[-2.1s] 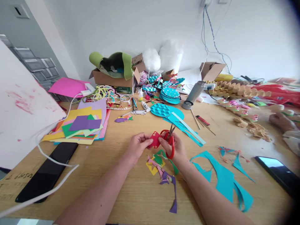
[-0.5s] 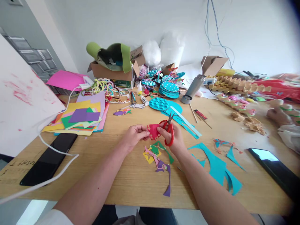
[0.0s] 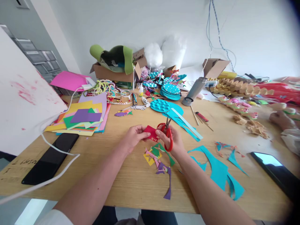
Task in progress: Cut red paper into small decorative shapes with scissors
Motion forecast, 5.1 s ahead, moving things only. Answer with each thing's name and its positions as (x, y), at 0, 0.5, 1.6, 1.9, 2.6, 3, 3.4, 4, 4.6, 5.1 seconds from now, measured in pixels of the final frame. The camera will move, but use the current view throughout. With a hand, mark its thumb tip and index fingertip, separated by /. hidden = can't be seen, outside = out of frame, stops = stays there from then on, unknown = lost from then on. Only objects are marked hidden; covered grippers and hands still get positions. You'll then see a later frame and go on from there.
red-handled scissors: (166, 133) (162, 138) (156, 143) stops
small red paper piece: (151, 133) (143, 122) (144, 124) (144, 127) (143, 131) stops
left hand: (153, 135)/(152, 133) (144, 125)/(143, 122) (146, 127)/(144, 123) (148, 130)/(146, 127) (149, 131)/(147, 132) stops
right hand: (153, 133)/(158, 131) (153, 133)/(156, 139) (145, 141)/(156, 145) (146, 140)/(156, 145) (144, 142)/(153, 147) stops

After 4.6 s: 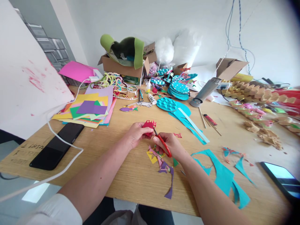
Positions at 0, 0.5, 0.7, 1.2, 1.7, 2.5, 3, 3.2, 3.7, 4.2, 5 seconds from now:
small red paper piece: (149, 128) (149, 127) (150, 126) (150, 125) (151, 125) (153, 125) (153, 125) (153, 125) (155, 125) (156, 125) (157, 128)

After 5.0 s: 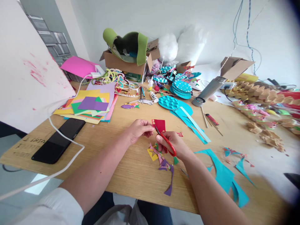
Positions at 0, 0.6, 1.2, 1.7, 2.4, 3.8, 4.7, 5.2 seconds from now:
red-handled scissors: (165, 140) (165, 141) (166, 141) (166, 140) (166, 140) (173, 143) stops
right hand: (153, 139)/(160, 147) (153, 140)/(162, 148) (153, 141)/(163, 148) (153, 139)/(161, 148) (153, 139)/(163, 149) (162, 139)/(166, 150) (160, 141)/(166, 151) (158, 143)/(166, 149)

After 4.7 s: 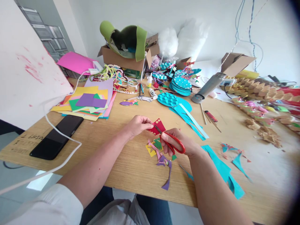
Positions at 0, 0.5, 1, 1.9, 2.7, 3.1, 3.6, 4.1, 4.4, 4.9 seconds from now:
red-handled scissors: (171, 139) (169, 139) (167, 136) stops
small red paper piece: (157, 127) (157, 126) (160, 120) (158, 121) (157, 123) stops
right hand: (158, 137)/(164, 147) (156, 138)/(164, 145) (155, 131)/(159, 141) (154, 130)/(157, 141) (155, 130)/(158, 143) (155, 131)/(158, 143) (157, 129)/(157, 142) (158, 128)/(158, 142) (157, 129)/(158, 142) (155, 130)/(159, 142)

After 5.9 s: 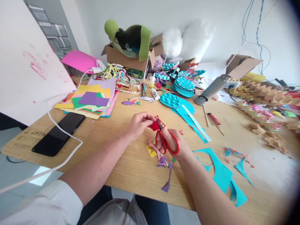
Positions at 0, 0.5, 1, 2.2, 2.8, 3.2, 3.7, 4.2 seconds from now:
right hand: (160, 127)/(158, 141) (152, 132)/(156, 143) (153, 131)/(155, 143) (152, 132)/(155, 144) (154, 129)/(153, 142) (154, 129)/(155, 142) (154, 130)/(155, 142) (156, 128)/(154, 143)

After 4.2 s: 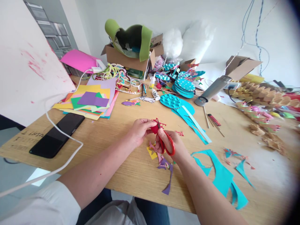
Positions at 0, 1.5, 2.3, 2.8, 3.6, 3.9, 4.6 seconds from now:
right hand: (157, 129)/(155, 144) (154, 131)/(157, 144) (156, 130)/(158, 143) (155, 131)/(159, 144) (154, 132)/(158, 144) (153, 133)/(158, 144) (152, 135)/(160, 146)

